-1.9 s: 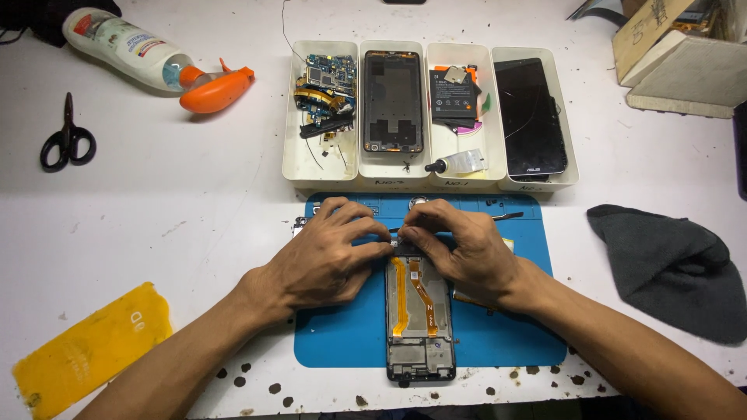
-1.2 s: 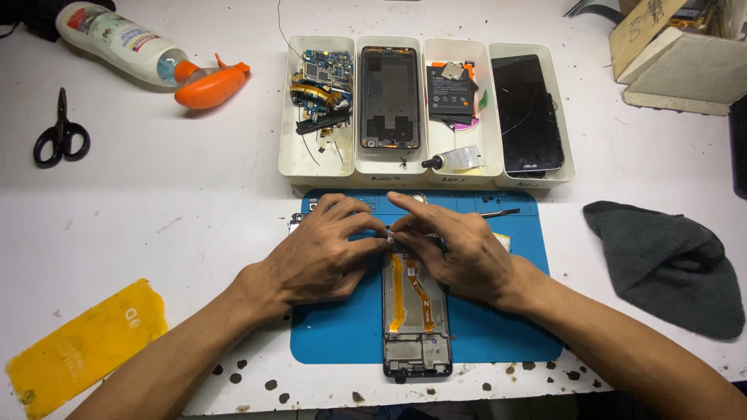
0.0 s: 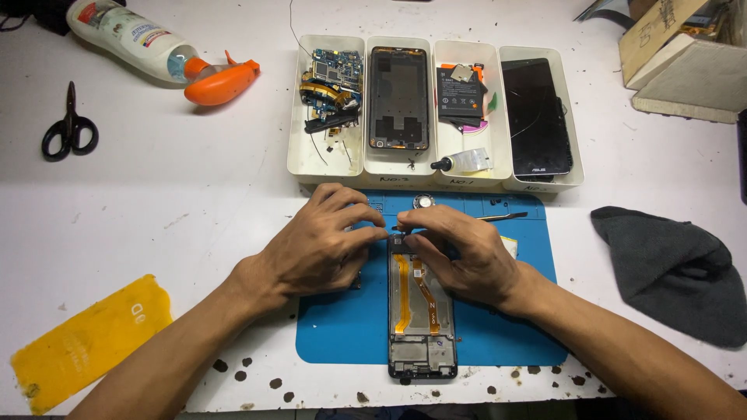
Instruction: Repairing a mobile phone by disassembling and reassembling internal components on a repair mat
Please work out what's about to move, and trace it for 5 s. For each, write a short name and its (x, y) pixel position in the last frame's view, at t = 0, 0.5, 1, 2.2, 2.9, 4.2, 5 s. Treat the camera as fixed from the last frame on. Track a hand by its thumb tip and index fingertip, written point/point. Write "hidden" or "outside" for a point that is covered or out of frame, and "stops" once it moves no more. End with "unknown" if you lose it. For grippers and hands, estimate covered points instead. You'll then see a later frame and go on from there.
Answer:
left hand: (363, 243)/(379, 242) (369, 246)/(379, 246) (368, 247)/(376, 248) (368, 247)/(378, 247) (367, 248)/(379, 248) (401, 254)/(408, 221) (345, 216)/(372, 206)
right hand: (417, 238)/(398, 213) (417, 235)/(400, 211) (416, 236)/(399, 215) (417, 236)/(401, 208) (417, 234)/(399, 207) (422, 235)/(413, 204) (419, 215)/(420, 205)

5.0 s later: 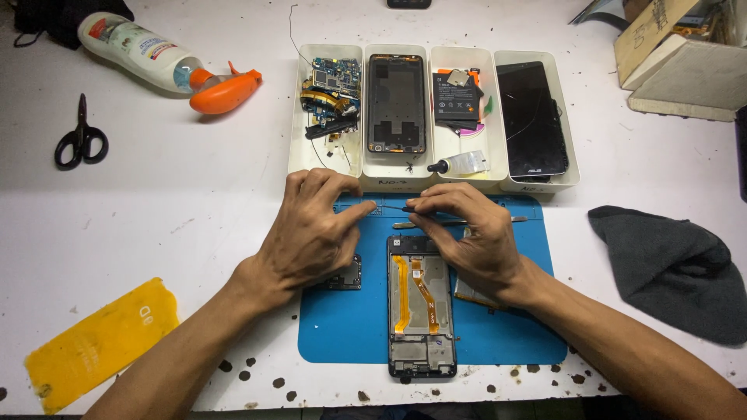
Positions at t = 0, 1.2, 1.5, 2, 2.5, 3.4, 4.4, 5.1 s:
small black screwdriver: (404, 209) hidden hidden hidden hidden (478, 251) (480, 223) (466, 221)
left hand: (344, 219)/(371, 208) (381, 241)/(391, 227) (402, 257)/(411, 237) (401, 250)/(411, 229) (392, 247)/(410, 216) (396, 249)/(426, 224) (403, 255)/(411, 240) (398, 258)/(412, 234)
right hand: (416, 216)/(417, 206) (483, 183)/(466, 166) (439, 252)/(437, 237) (437, 251)/(435, 235) (439, 252)/(438, 237) (443, 265)/(441, 234) (459, 225)/(446, 218) (472, 209)/(463, 202)

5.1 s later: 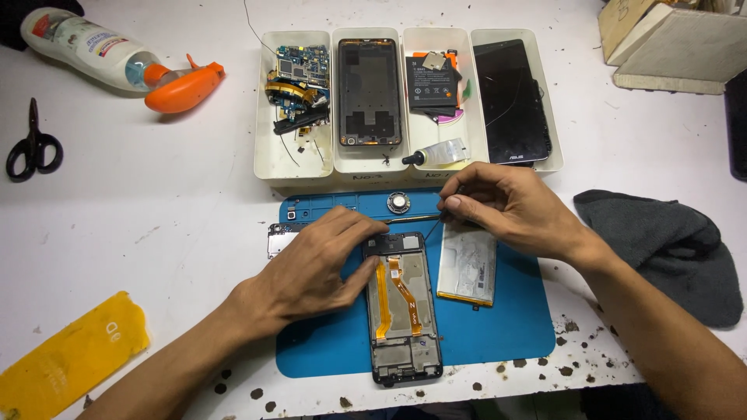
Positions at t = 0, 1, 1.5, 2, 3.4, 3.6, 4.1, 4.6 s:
opened phone frame with orange flex cables: (402, 307) (404, 301) (404, 301) (408, 300) (388, 311) stops
small black screwdriver: (444, 216) hidden hidden hidden (453, 263) stops
long metal pry tool: (434, 217) (434, 217) (434, 217) (434, 217) (437, 218) (437, 219) (438, 220) (461, 157)
left hand: (374, 258)/(388, 231) (374, 248)/(376, 232) (379, 251)/(381, 232) (384, 267)/(390, 240) (361, 256)/(371, 245) (363, 256)/(365, 234) (367, 254)/(368, 237) (370, 254)/(369, 230)
right hand: (449, 203)/(440, 196) (422, 248)/(418, 227) (423, 250)/(421, 228) (427, 249)/(428, 228) (455, 221)/(444, 214) (451, 219)/(444, 215) (444, 215)/(454, 210) (453, 180)/(437, 172)

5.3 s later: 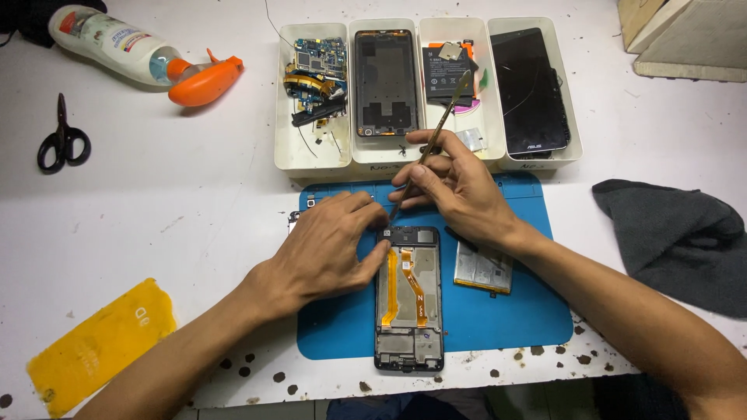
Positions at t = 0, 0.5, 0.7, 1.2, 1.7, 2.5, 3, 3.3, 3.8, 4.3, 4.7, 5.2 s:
long metal pry tool: (431, 146) (426, 148) (424, 150) (430, 151) (424, 149) (459, 142) (500, 296) (493, 313) (519, 192) (522, 172) stops
left hand: (388, 240)/(387, 226) (387, 241)/(386, 226) (384, 242)/(387, 226) (385, 244)/(389, 226) (387, 241)/(390, 225) (383, 235)/(389, 226) (379, 221)/(374, 224) (392, 240)/(376, 245) (324, 177)/(337, 149) (333, 174)/(356, 156) stops
right hand: (412, 171)/(405, 140) (411, 175)/(405, 136) (410, 176)/(412, 128) (410, 177)/(436, 111) (405, 184)/(426, 113) (418, 185)/(447, 113) (469, 235)/(478, 252) (452, 279)/(504, 280) (497, 172)/(501, 156) (520, 164)/(496, 156) (511, 163)/(493, 158) (501, 157)/(492, 153)

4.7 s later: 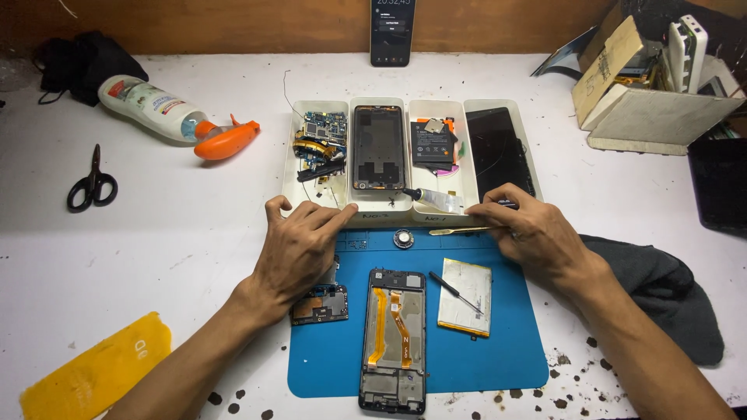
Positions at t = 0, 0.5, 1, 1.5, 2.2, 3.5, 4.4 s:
opened phone frame with orange flex cables: (393, 339) (393, 339) (393, 339) (393, 339) (393, 339) (391, 329) (396, 316)
long metal pry tool: (490, 229) (493, 227) (492, 228) (489, 229) (510, 230) (530, 246) (557, 192)
left hand: (330, 223)/(352, 210) (331, 224)/(352, 209) (330, 222)/(350, 210) (330, 222)/(349, 209) (332, 228)/(344, 212) (386, 382)/(389, 291) (363, 339)/(425, 312)
right hand: (485, 218)/(469, 213) (476, 212)/(468, 209) (473, 214)/(467, 209) (471, 213)/(469, 208) (478, 215)/(476, 196) (475, 238)/(482, 216) (540, 196)/(489, 220)

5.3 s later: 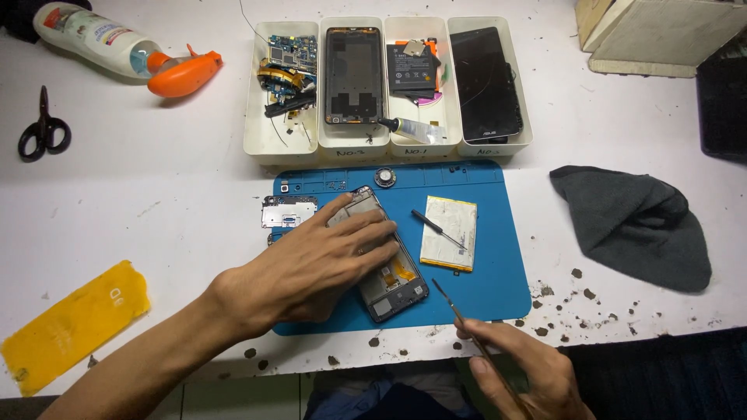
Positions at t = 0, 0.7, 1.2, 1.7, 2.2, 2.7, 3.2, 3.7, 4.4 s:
long metal pry tool: (480, 346) (471, 356) (463, 359) (463, 358) (466, 358) (466, 356) (465, 359) (467, 352) (504, 346)
left hand: (333, 304)/(399, 247) (363, 305)/(400, 249) (363, 304)/(400, 250) (363, 303)/(398, 250) (362, 302)/(399, 249) (364, 303)/(399, 249) (363, 304)/(398, 249) (361, 304)/(397, 249) (408, 317)/(407, 266)
right hand: (476, 357)/(466, 320) (466, 347)/(461, 334) (448, 352)/(450, 339) (448, 354)/(449, 342) (451, 351)/(453, 337) (454, 348)/(453, 332) (452, 351)/(452, 334) (455, 347)/(455, 331) (491, 343)/(499, 339)

